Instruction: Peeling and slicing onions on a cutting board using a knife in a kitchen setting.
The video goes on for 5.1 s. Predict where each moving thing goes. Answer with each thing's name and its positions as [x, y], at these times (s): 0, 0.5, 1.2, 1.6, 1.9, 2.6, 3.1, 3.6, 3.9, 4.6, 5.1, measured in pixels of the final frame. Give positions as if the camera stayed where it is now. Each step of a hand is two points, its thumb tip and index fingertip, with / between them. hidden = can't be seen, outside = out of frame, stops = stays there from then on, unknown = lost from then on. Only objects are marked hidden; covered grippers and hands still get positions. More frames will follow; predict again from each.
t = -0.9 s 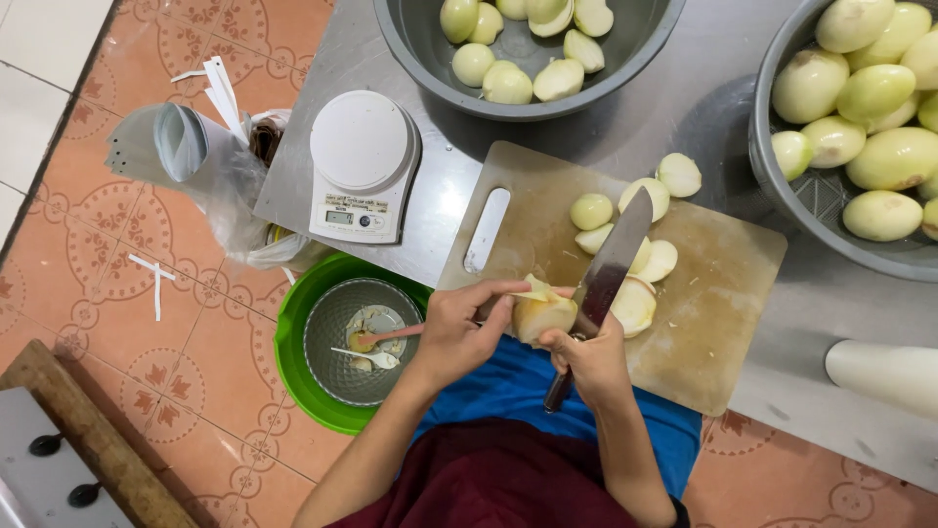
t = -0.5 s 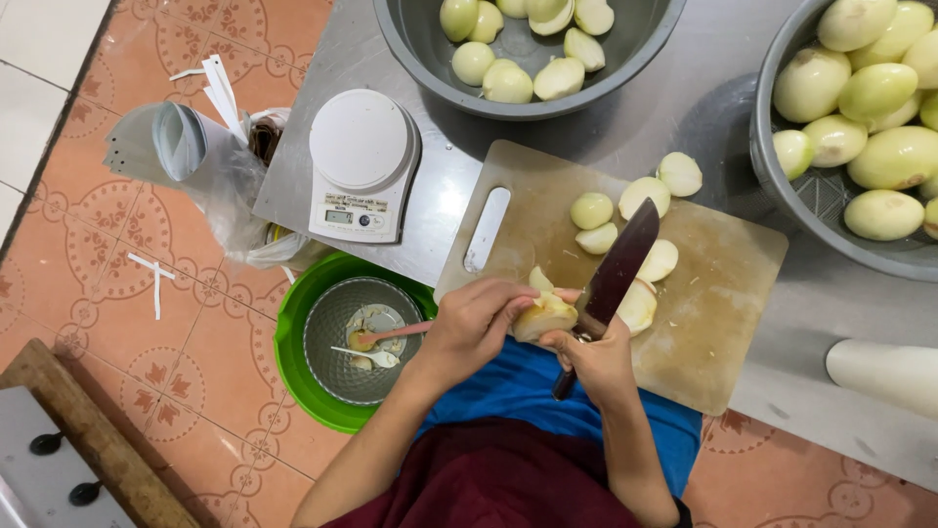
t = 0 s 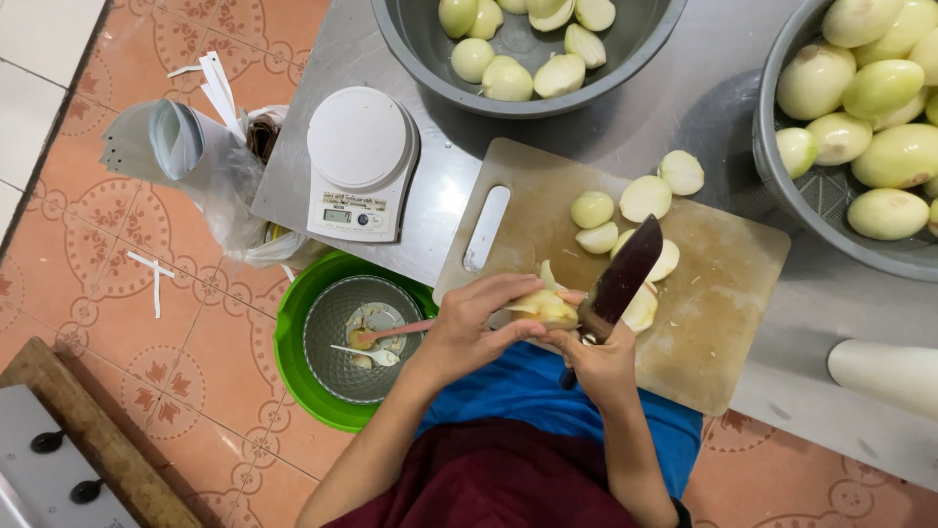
steel kitchen knife: [610, 296] [605, 300] [590, 300] [595, 293] [608, 289] [478, 280] [331, 394] [319, 393] stops
onion with a brown patch: [545, 311] [541, 310] [548, 304] [566, 307] [576, 307] [410, 305] [255, 372] [288, 358] [298, 354] [303, 350] [289, 357]
thin pale onion peel: [547, 277] [555, 279] [527, 270] [486, 247] outside [517, 7] stops
left hand: [543, 321]/[541, 282] [521, 285]/[531, 285] [497, 278]/[508, 274] [454, 235]/[459, 221] [491, 58]/outside [441, 343]/[395, 288] [247, 398]/[249, 351] [256, 360]/[313, 366] [261, 356]/[315, 347] [281, 348]/[301, 347] [282, 378]/[292, 338]
right hand: [546, 330]/[563, 292] [537, 330]/[559, 293] [561, 311]/[561, 269] [600, 303]/[563, 264] [611, 302]/[577, 263] [473, 284]/[441, 298] [356, 410]/[339, 363] [332, 414]/[325, 364] [328, 416]/[321, 366] [330, 413]/[326, 361] [323, 418]/[367, 454]

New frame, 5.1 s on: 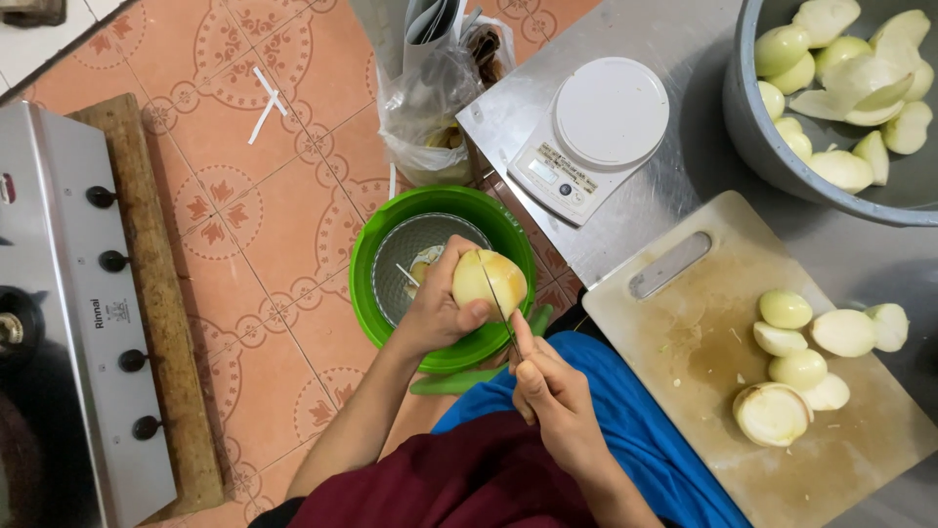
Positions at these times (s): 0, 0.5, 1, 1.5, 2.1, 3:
steel kitchen knife: [510, 331] [513, 328] [512, 321] [517, 331] [551, 316] [717, 386]
onion with a brown patch: [487, 283] [482, 281] [476, 278] [480, 300] [480, 306] [481, 295]
browned onion sliver: hidden hidden [502, 270] [511, 293] [530, 272] hidden
left hand: [488, 303]/[483, 264] [489, 318]/[481, 256] [494, 311]/[469, 259] [510, 327]/[478, 285] [513, 331]/[467, 287] [457, 288]/[509, 274]
right hand: [519, 365]/[527, 416] [529, 361]/[533, 409] [524, 351]/[539, 396] [526, 355]/[542, 421] [566, 321]/[523, 355] [743, 394]/[690, 351]

